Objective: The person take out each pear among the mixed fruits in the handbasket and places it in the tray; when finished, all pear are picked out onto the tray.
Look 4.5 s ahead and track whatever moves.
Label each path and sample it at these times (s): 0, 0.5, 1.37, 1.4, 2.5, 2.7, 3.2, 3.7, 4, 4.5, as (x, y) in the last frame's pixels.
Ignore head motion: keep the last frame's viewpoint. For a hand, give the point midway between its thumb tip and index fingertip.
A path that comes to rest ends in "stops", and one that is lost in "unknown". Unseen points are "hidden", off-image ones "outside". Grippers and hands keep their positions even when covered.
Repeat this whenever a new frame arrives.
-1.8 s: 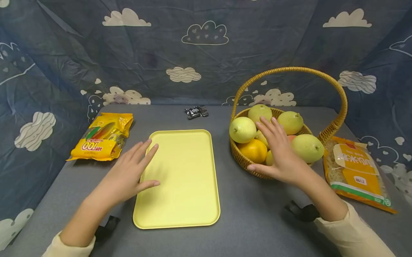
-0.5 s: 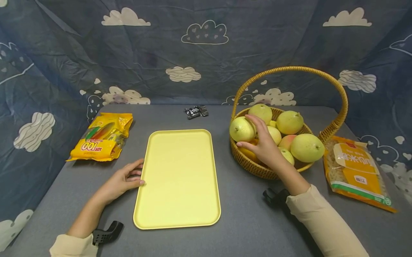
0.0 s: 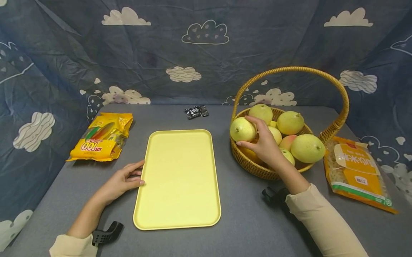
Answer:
yellow-green pear: (243, 130) (235, 129) (178, 138) (177, 139) (172, 136) stops
right hand: (247, 130) (242, 128) (182, 134) (181, 135) (184, 130) (195, 133) (261, 141) (305, 138) (309, 138) (310, 140)

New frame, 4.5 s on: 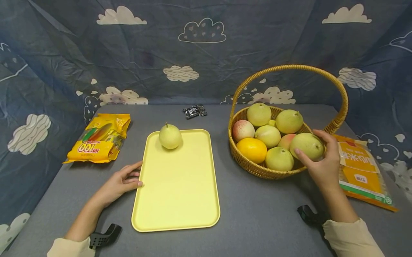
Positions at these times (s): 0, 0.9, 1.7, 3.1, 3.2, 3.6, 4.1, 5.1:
yellow-green pear: (306, 147) (306, 147) (277, 152) (195, 135) stops
right hand: (309, 139) (309, 147) (281, 152) (197, 132) (196, 132) (199, 129) (231, 127) (263, 98)

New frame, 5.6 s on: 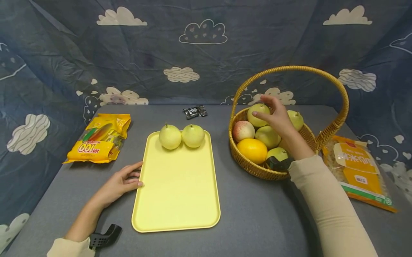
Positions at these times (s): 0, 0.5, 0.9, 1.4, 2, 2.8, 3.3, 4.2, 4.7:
yellow-green pear: (259, 115) (259, 115) (258, 114) (260, 111) (258, 119) (176, 150) (173, 158) stops
right hand: (263, 104) (260, 108) (260, 109) (262, 104) (259, 112) (178, 146) (174, 154) (189, 146) (255, 126)

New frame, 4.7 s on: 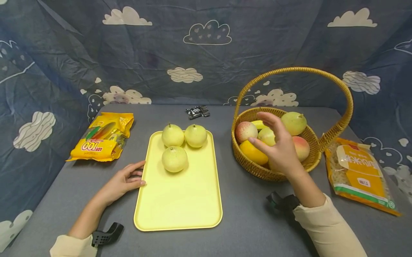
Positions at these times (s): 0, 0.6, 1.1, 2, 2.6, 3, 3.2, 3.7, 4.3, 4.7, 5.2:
yellow-green pear: (293, 124) (293, 124) (293, 123) (294, 122) (261, 133) (216, 154) (207, 158) (200, 158) stops
right hand: (259, 127) (297, 114) (298, 116) (297, 115) (265, 129) (219, 150) (209, 154) (202, 155) (219, 147) (262, 145) (287, 151)

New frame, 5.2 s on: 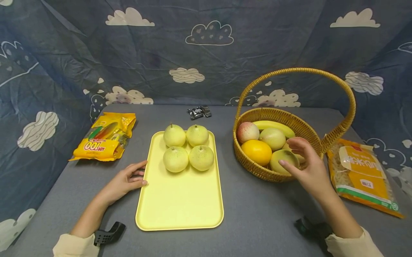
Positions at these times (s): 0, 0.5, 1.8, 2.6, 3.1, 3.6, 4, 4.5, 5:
yellow-green pear: (285, 162) (283, 162) (285, 156) (192, 188) (174, 191) stops
right hand: (289, 152) (286, 153) (286, 152) (193, 186) (174, 189) (213, 164) (266, 138) (276, 132) (273, 137)

